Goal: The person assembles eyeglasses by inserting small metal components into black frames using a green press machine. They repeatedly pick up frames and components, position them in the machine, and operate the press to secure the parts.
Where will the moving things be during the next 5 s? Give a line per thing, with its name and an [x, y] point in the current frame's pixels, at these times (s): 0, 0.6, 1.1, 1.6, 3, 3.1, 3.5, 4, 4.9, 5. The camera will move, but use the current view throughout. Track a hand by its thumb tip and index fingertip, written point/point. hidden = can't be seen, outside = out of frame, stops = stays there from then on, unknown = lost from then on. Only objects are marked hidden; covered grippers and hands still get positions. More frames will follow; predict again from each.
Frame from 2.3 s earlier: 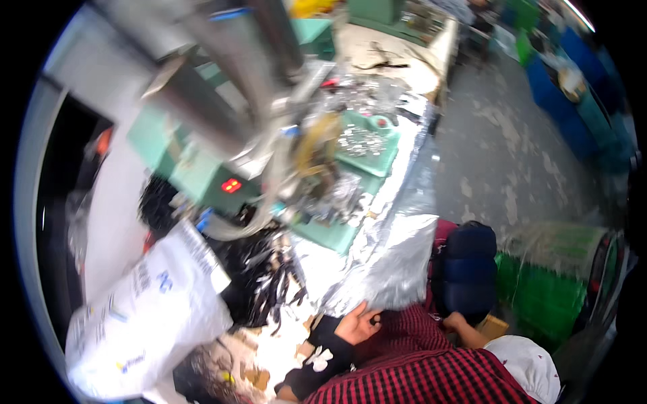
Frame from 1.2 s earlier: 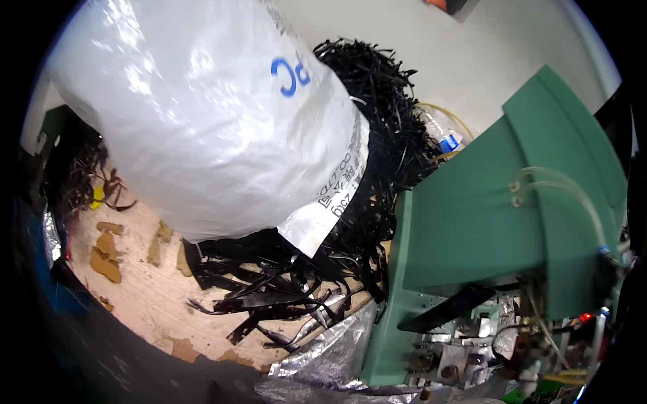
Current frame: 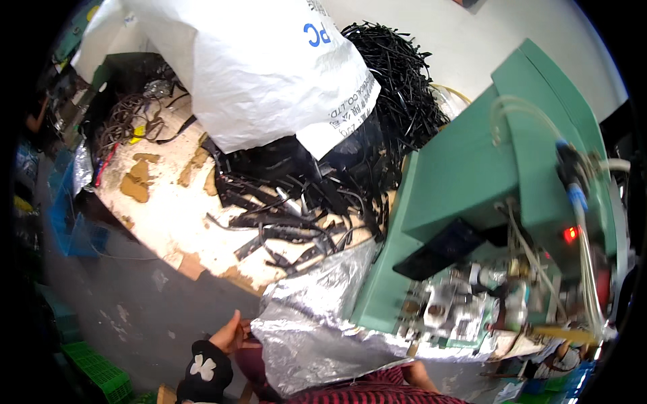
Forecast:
white woven sack printed PC: [263, 71] [263, 71] [263, 71] hidden outside outside outside [525, 319] [506, 398] [461, 398]
silver foil sheet: [318, 333] [352, 332] [355, 328] [415, 336] [346, 330] stops
left hand: [240, 310]/[261, 321] [257, 329]/[258, 323] [237, 248]/[223, 243] [360, 123]/[347, 118] [230, 140]/[232, 140] [224, 143]/[230, 140] [208, 152]/[209, 145] [76, 223]/[90, 123] outside outside
right hand: [401, 360]/[397, 359] [403, 369]/[397, 371] [389, 379]/[386, 386] [380, 377]/[378, 374] unknown

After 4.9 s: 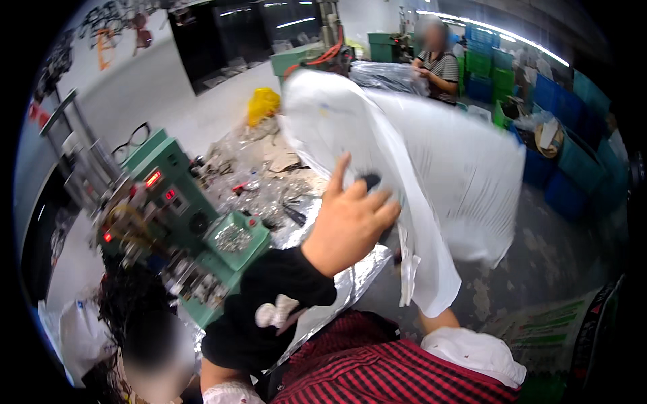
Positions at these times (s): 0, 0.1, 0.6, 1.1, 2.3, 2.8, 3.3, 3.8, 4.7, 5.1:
white woven sack printed PC: [404, 167] [421, 211] [406, 235] [410, 229] [409, 275] [402, 290] [397, 292] [385, 272] [340, 229] [340, 229]
silver foil sheet: [349, 278] [349, 278] [349, 278] [349, 278] [279, 278] [328, 285] [325, 283] [286, 318] [289, 326] [285, 325]
green tray of metal parts: [236, 239] [236, 239] [236, 239] [236, 239] [236, 239] [236, 239] [236, 239] [236, 239] [249, 245] [248, 246]
left hand: [375, 215]/[385, 209] [382, 228]/[392, 224] [404, 280]/[404, 278] [394, 277]/[396, 273] [299, 327]/[304, 319] [360, 334]/[357, 319] [342, 328]/[341, 322] [317, 364]/[310, 349] [288, 371]/[289, 375] [294, 376]/[292, 376]
right hand: [438, 214]/[430, 212] [432, 252]/[426, 251] [436, 248]/[435, 243] [386, 280]/[384, 272] [393, 301]/[389, 293] [385, 335]/[384, 331] [378, 346]/[378, 341] [371, 316]/[369, 311] [262, 267]/[257, 258] [267, 248]/[261, 241]

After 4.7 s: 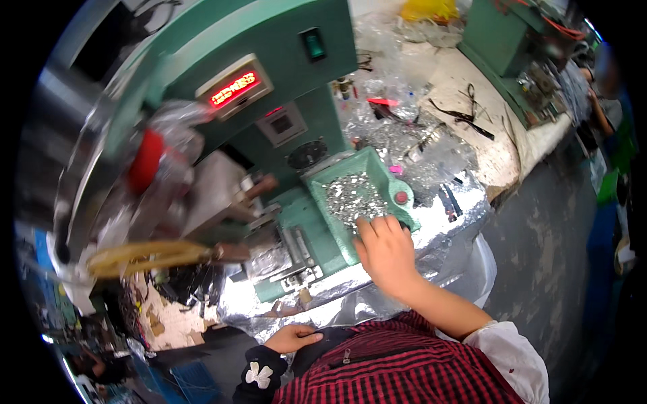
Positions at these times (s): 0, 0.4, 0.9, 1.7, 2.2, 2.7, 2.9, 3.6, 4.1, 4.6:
silver foil sheet: [349, 298] [348, 298] [365, 290] [379, 284] [355, 291] stops
clear bag of metal parts: [430, 167] [430, 167] [430, 167] [479, 178] [428, 253] [432, 285] [417, 293] [380, 286] [348, 277] [382, 268]
left hand: [319, 338]/[316, 336] [323, 350]/[320, 343] [262, 312]/[268, 311] [310, 314]/[311, 310] [412, 335]/[365, 296] [429, 337]/[395, 344] [425, 340]/[391, 353] [397, 360]/[331, 338] [356, 358]/[295, 311] [380, 331]/[344, 287]
right hand: [363, 238]/[363, 223] [386, 222]/[383, 209] [394, 221]/[405, 206] [502, 110]/[483, 103] [438, 113]/[413, 127] [411, 136]/[401, 175] [384, 149]/[370, 200] [391, 139]/[349, 159] [378, 170]/[346, 195] [413, 197]/[393, 214]

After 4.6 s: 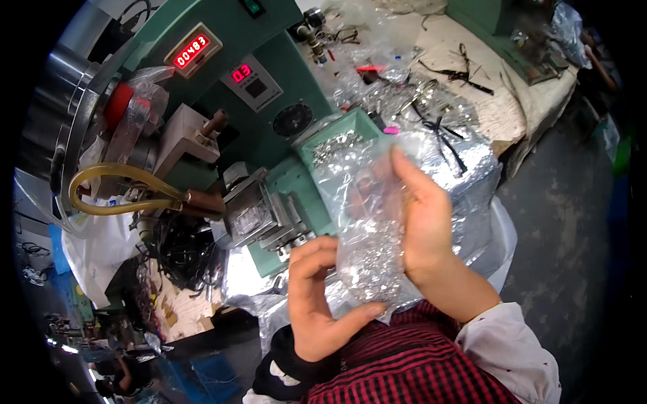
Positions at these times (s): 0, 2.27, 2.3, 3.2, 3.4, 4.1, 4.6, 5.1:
clear bag of metal parts: [372, 227] [408, 128] stops
black eyeglasses: outside outside outside outside hidden [445, 278] hidden hidden
left hand: [382, 306]/[336, 254] [329, 298]/[329, 288] [331, 299]/[330, 289] [285, 320]/[283, 313] [267, 325]/[254, 312] [429, 240]/[432, 250] [340, 308]/[334, 289] [221, 235]/[223, 225]
right hand: [402, 149]/[379, 167] [354, 76]/[355, 34] [335, 85]/[327, 36] outside outside [470, 287]/[471, 263] [468, 275]/[472, 265] [409, 240]/[403, 231]

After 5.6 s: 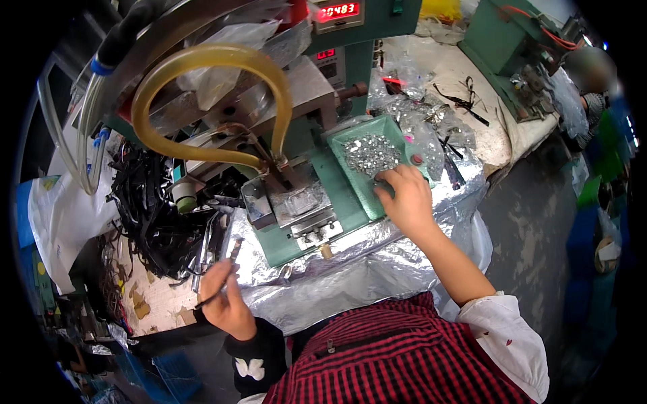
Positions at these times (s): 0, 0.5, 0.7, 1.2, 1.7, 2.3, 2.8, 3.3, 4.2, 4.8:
black eyeglass temple arm: [217, 283] [284, 276] [267, 264] [213, 208] [325, 234] [317, 234] [427, 248] stops
black eyeglass temple arm: hidden hidden hidden hidden hidden hidden hidden hidden [214, 227] [195, 209]
left hand: [229, 274]/[225, 264] [280, 296]/[273, 287] [256, 274]/[252, 264] [187, 209]/[193, 198] [328, 245]/[327, 238] [325, 240]/[326, 234] [282, 285]/[275, 274] [219, 206]/[212, 195] [209, 239]/[205, 220] [189, 209]/[187, 198]
right hand: [383, 188]/[384, 182] [375, 171]/[374, 166] [331, 185]/[329, 172] [299, 196]/[310, 152] [380, 182]/[367, 170] [389, 168]/[390, 159] [386, 172]/[387, 168] [392, 182]/[391, 175] [298, 197]/[305, 154] [298, 195]/[308, 156]

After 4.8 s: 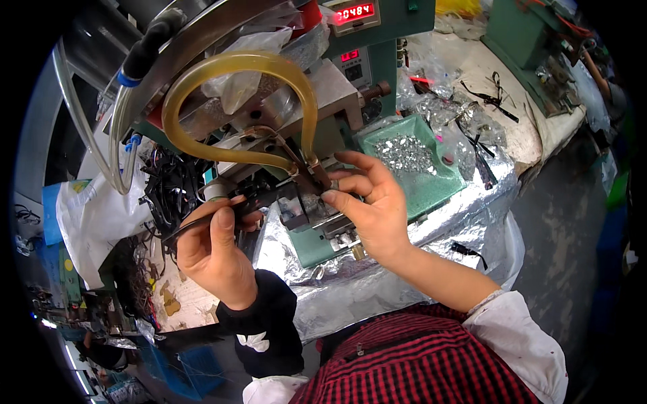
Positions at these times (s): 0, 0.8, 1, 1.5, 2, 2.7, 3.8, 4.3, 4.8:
black eyeglass temple arm: [227, 210] [390, 259] hidden hidden hidden hidden hidden hidden hidden
black eyeglass front rim: hidden hidden [261, 181] [253, 218] [332, 289] [332, 289] [332, 289] hidden hidden
black eyeglass temple arm: hidden hidden hidden hidden [253, 194] [348, 245] [407, 263] stops
left hand: [221, 209]/[219, 198] [258, 213]/[254, 207] [260, 191]/[258, 183] [276, 257]/[270, 252] [261, 196]/[247, 189] [336, 265]/[352, 251] [249, 209]/[243, 208] [350, 260]/[354, 250] [355, 244]/[360, 236]
right hand: [329, 196]/[338, 157] [432, 183]/[425, 169] [424, 186]/[418, 173] [433, 184]/[427, 176] [429, 183]/[423, 174] [411, 188]/[403, 178] [441, 190]/[436, 183] [419, 190]/[421, 186] [433, 143]/[429, 137]

